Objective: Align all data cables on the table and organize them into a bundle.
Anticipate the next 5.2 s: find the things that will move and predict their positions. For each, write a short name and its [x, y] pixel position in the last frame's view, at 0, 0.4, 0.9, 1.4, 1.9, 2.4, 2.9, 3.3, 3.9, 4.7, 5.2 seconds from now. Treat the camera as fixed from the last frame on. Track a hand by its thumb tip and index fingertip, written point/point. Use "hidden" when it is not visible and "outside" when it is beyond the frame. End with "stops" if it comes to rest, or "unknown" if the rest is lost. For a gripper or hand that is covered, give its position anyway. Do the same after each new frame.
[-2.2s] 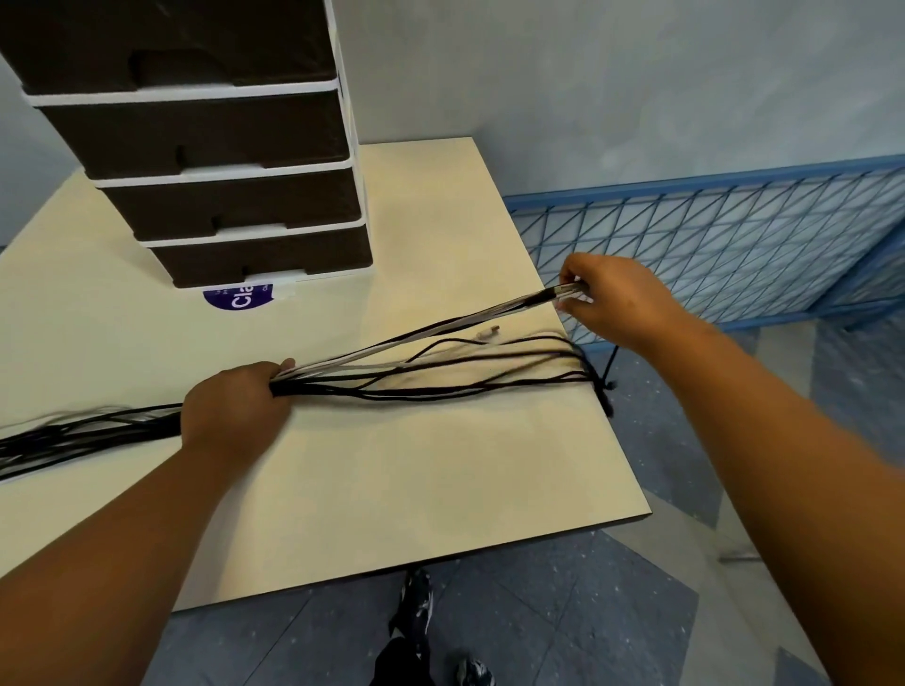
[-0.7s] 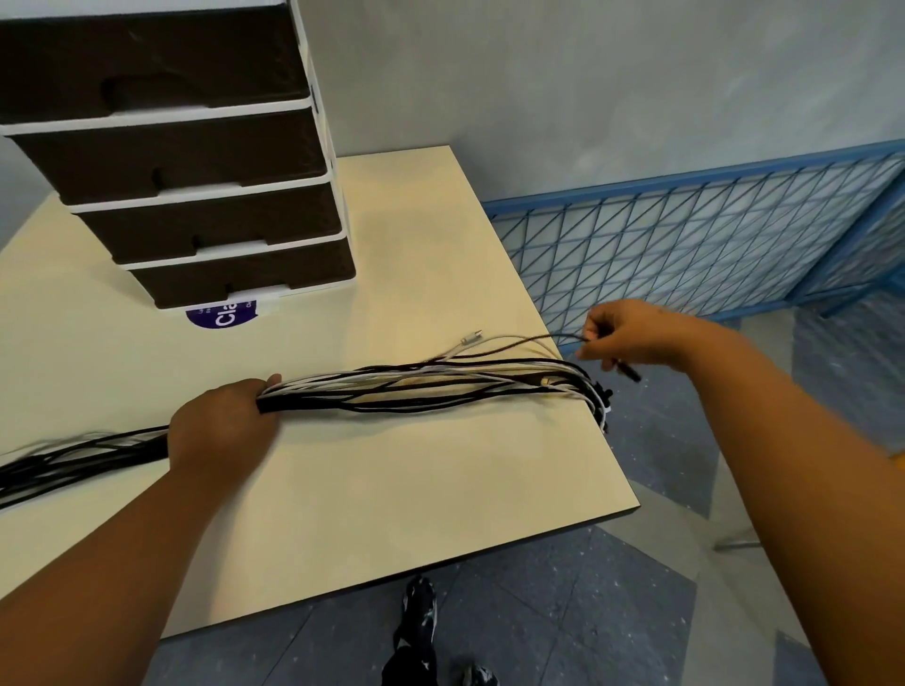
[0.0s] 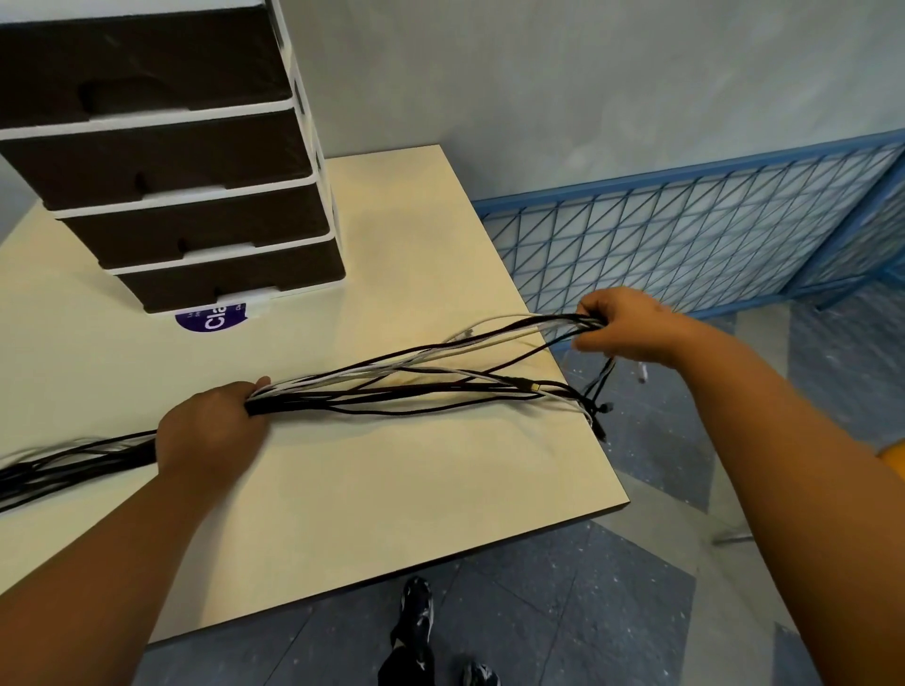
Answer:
right hand: [575, 345]/[584, 340] [573, 330]/[578, 321] [611, 314]/[594, 297] [611, 377]/[596, 346] [480, 364]/[474, 350] [517, 327]/[510, 319] [552, 275]/[557, 279] [589, 372]/[572, 349] [411, 397]/[421, 386] [419, 390]/[407, 315] [321, 393]/[321, 380]

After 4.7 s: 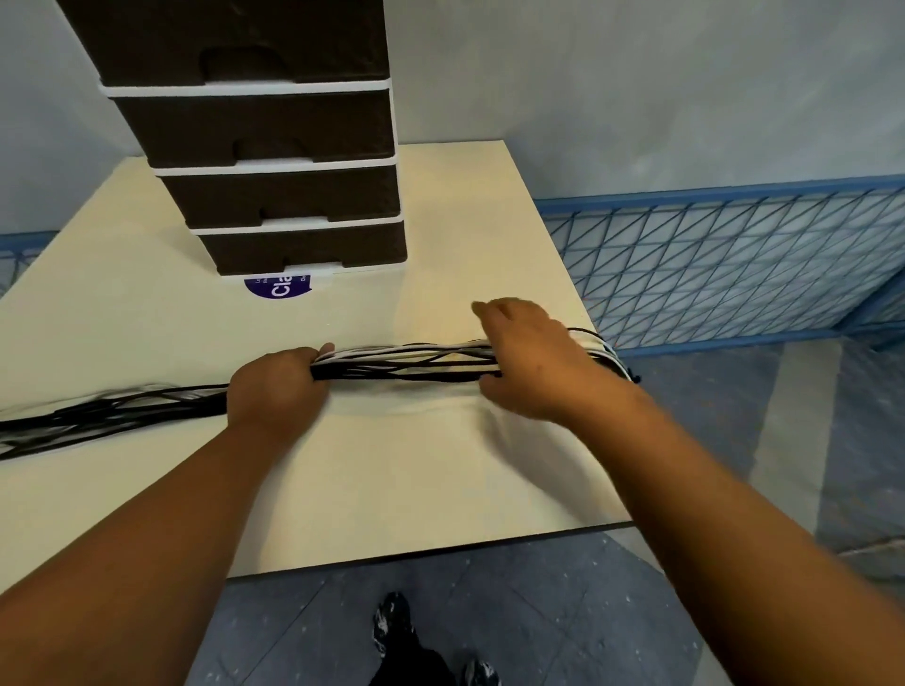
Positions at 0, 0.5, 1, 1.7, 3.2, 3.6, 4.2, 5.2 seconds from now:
bundle of black and white data cables: [317, 369] [326, 375] [299, 387] [258, 389] [289, 387] [286, 385] [280, 386] [199, 399]
left hand: [326, 344]/[318, 368] [320, 360]/[323, 367] [294, 385]/[282, 386] [226, 374]/[198, 400] [195, 393]/[186, 388] [139, 391]/[121, 398] [142, 394]/[164, 371] [69, 404]/[64, 395]
right hand: [481, 376]/[476, 301] [380, 368]/[381, 356] [354, 355]/[394, 382] [366, 360]/[386, 383] [247, 367]/[255, 381] [264, 378]/[259, 379] [253, 398]/[247, 366] [149, 374]/[171, 398]

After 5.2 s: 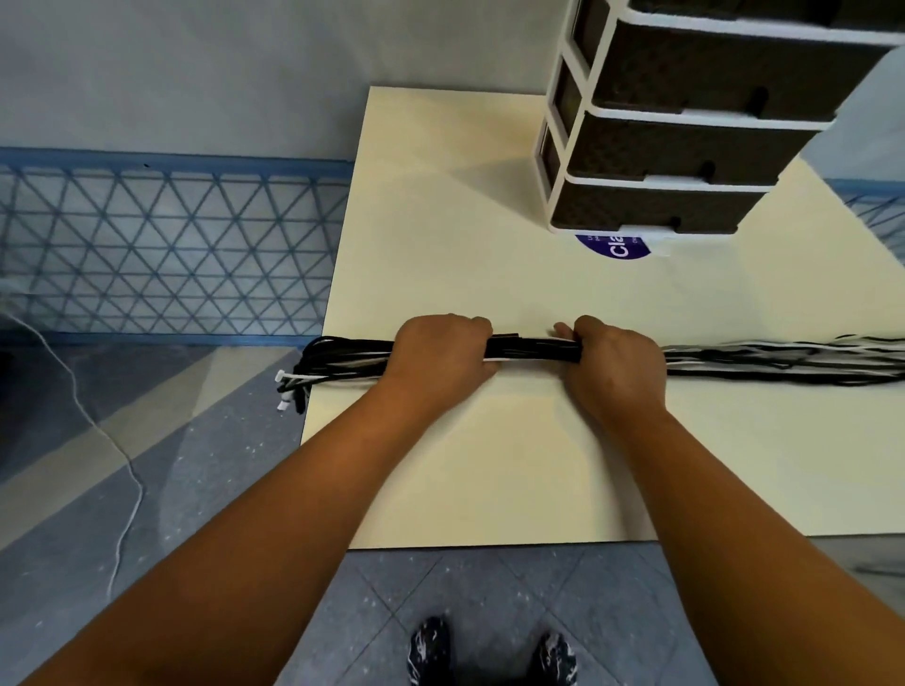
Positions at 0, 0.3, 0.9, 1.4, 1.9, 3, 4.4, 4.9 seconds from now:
bundle of black and white data cables: [670, 359] [670, 360] [670, 358] [644, 364] [631, 370] [636, 371] [678, 370] [675, 371]
left hand: [495, 347]/[477, 338] [447, 352]/[429, 357] [430, 356]/[404, 363] [439, 349]/[409, 358] [380, 370]/[358, 362] [313, 389]/[301, 376] [431, 342]/[413, 363] [409, 374]/[402, 373]
right hand: [562, 326]/[586, 352] [566, 327]/[586, 353] [551, 353]/[573, 347] [448, 364]/[471, 361] [445, 350]/[473, 362] [447, 367]/[474, 367] [621, 345]/[647, 372] [632, 369]/[638, 378]

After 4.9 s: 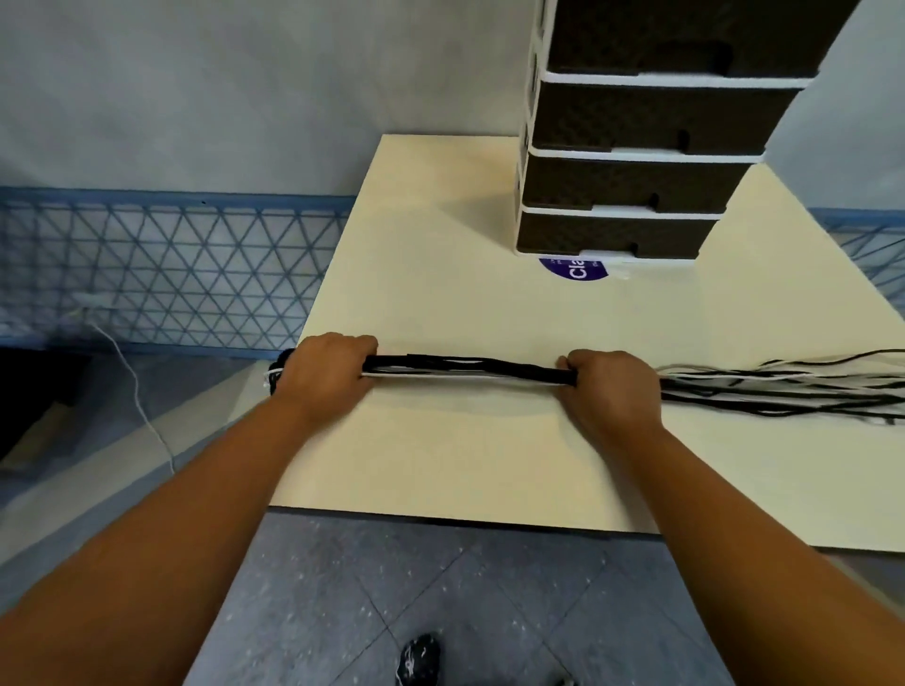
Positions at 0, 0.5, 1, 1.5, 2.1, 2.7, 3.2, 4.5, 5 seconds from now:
left hand: [367, 372]/[359, 369] [493, 402]/[497, 321] [547, 355]/[525, 382] [534, 364]/[531, 375] [524, 367]/[526, 378] [525, 370]/[527, 374] [523, 371]/[529, 373] [528, 370]/[526, 381] [530, 369]/[526, 380]
right hand: [567, 377]/[572, 385] [569, 377]/[567, 377] [563, 362]/[593, 365] [690, 387]/[716, 368] [680, 406]/[683, 349] [689, 402]/[697, 397] [722, 399]/[710, 369] [684, 391]/[663, 383] [668, 408]/[692, 408]

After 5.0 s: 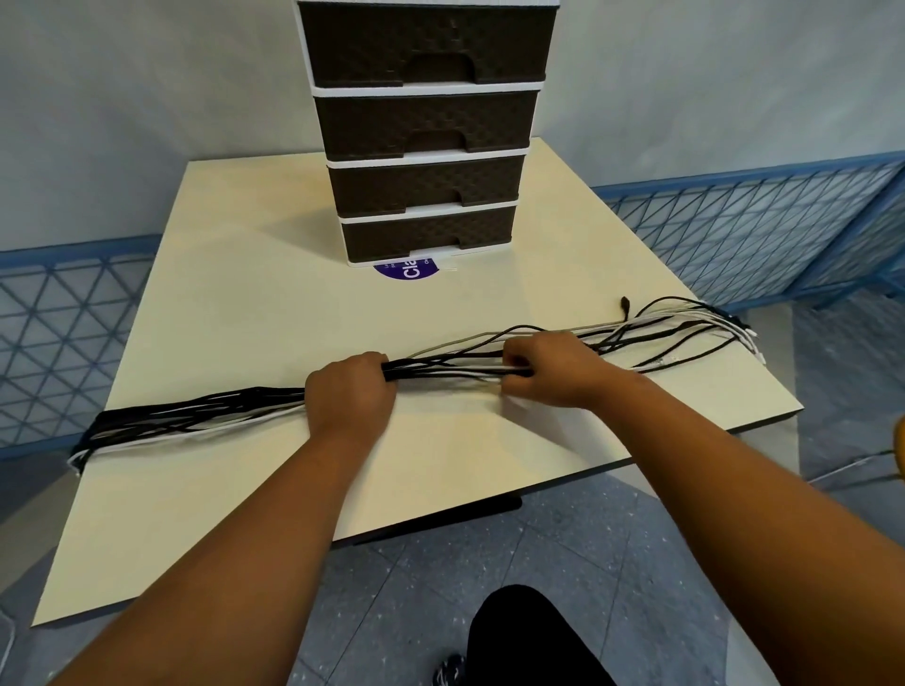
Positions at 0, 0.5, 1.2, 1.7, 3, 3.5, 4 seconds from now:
right hand: [498, 378]/[518, 372] [548, 328]/[574, 328] [621, 306]/[636, 311] [631, 281]/[652, 308] [697, 332]/[693, 311] [505, 358]/[504, 354] [530, 379]/[538, 371]

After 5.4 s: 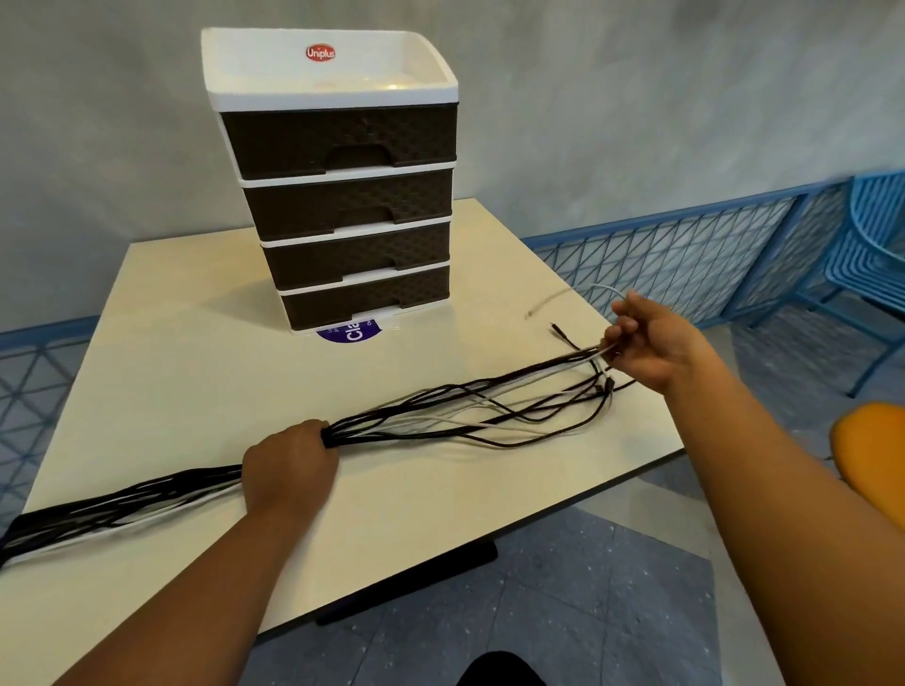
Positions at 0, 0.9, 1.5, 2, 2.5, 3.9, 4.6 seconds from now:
bundle of black and white data cables: [382, 421] [372, 428] [378, 425] [384, 431] [403, 426] [428, 416] [408, 423]
left hand: [315, 447]/[319, 461] [318, 438]/[322, 455] [319, 438]/[320, 453] [365, 470]/[326, 402] [504, 417]/[501, 414] [503, 382]/[491, 392] [505, 389]/[494, 401]
right hand: [623, 297]/[615, 308] [383, 441]/[379, 419] [520, 401]/[537, 393] [515, 393]/[522, 389] [518, 405]/[532, 403] [643, 362]/[612, 311] [513, 376]/[541, 390]

